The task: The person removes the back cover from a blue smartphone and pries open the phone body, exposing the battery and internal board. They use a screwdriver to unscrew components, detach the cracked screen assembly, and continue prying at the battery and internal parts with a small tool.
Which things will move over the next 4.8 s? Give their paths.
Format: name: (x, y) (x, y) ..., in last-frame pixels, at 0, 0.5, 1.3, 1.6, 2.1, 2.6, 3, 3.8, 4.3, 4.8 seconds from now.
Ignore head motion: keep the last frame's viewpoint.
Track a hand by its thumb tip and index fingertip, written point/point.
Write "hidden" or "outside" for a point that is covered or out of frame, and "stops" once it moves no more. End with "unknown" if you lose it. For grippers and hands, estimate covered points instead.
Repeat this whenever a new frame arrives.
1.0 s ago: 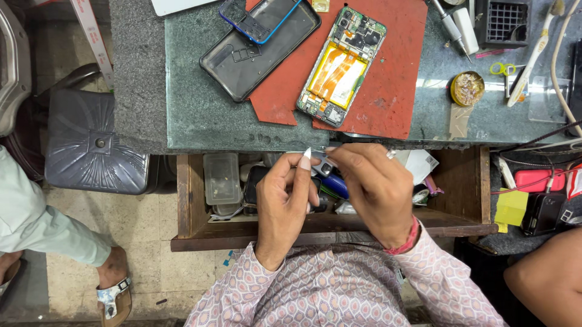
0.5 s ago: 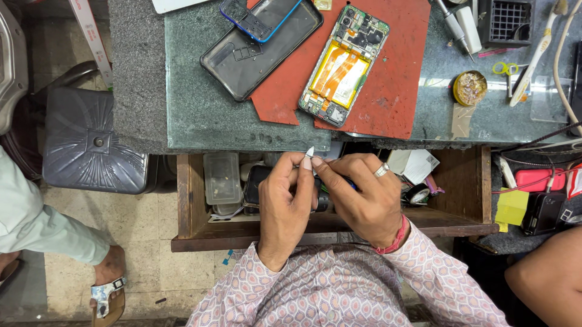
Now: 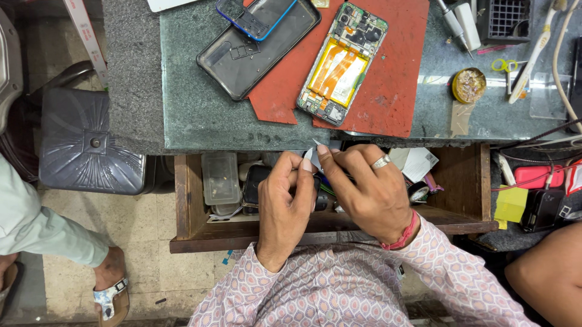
left hand: (308, 162)/(308, 176) (308, 162)/(306, 175) (309, 162)/(304, 172) (307, 164)/(312, 159) (306, 169)/(304, 156) (300, 171)/(305, 157) (306, 171)/(308, 163) (303, 164)/(303, 172) (302, 165)/(304, 168) (303, 165)/(304, 167)
right hand: (335, 172)/(322, 145) (331, 178)/(317, 150) (331, 174)/(320, 148) (344, 164)/(340, 145) (340, 175)/(337, 159) (336, 175)/(331, 157) (336, 177)/(326, 153) (331, 182)/(317, 155) (334, 180)/(320, 153) (336, 179)/(323, 150)

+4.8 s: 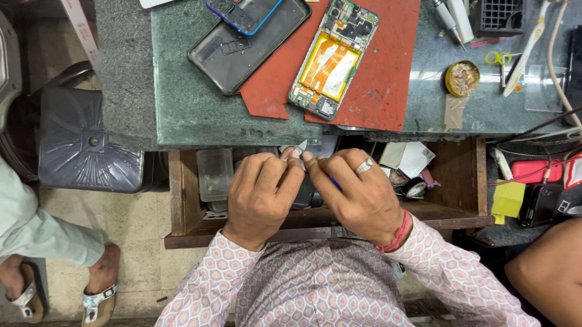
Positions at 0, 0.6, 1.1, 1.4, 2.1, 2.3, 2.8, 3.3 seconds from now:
opened smartphone with exposed battery: (333, 58) (333, 58) (333, 58) (333, 58) (347, 50) (361, 70) (364, 93) (365, 97)
silver scalpel blade: hidden (433, 50) (416, 17) stops
thin metal prying blade: (301, 147) (309, 153) (357, 111) (398, 76) (445, 36) (480, 28) (462, 46) (453, 51)
left hand: (295, 159)/(296, 160) (300, 160)/(296, 155) (358, 122)/(336, 83) (375, 92)/(348, 26) (376, 48)/(347, 22) (382, 51)/(364, 38) (380, 79)/(379, 55) (378, 86)/(373, 63)
right hand: (328, 173)/(314, 143) (459, 60)/(455, 55) (390, 102)/(379, 82) (414, 66)/(401, 64) (441, 43)/(445, 37) (469, 34)/(476, 23) (454, 48)/(470, 42) (446, 54)/(463, 52)

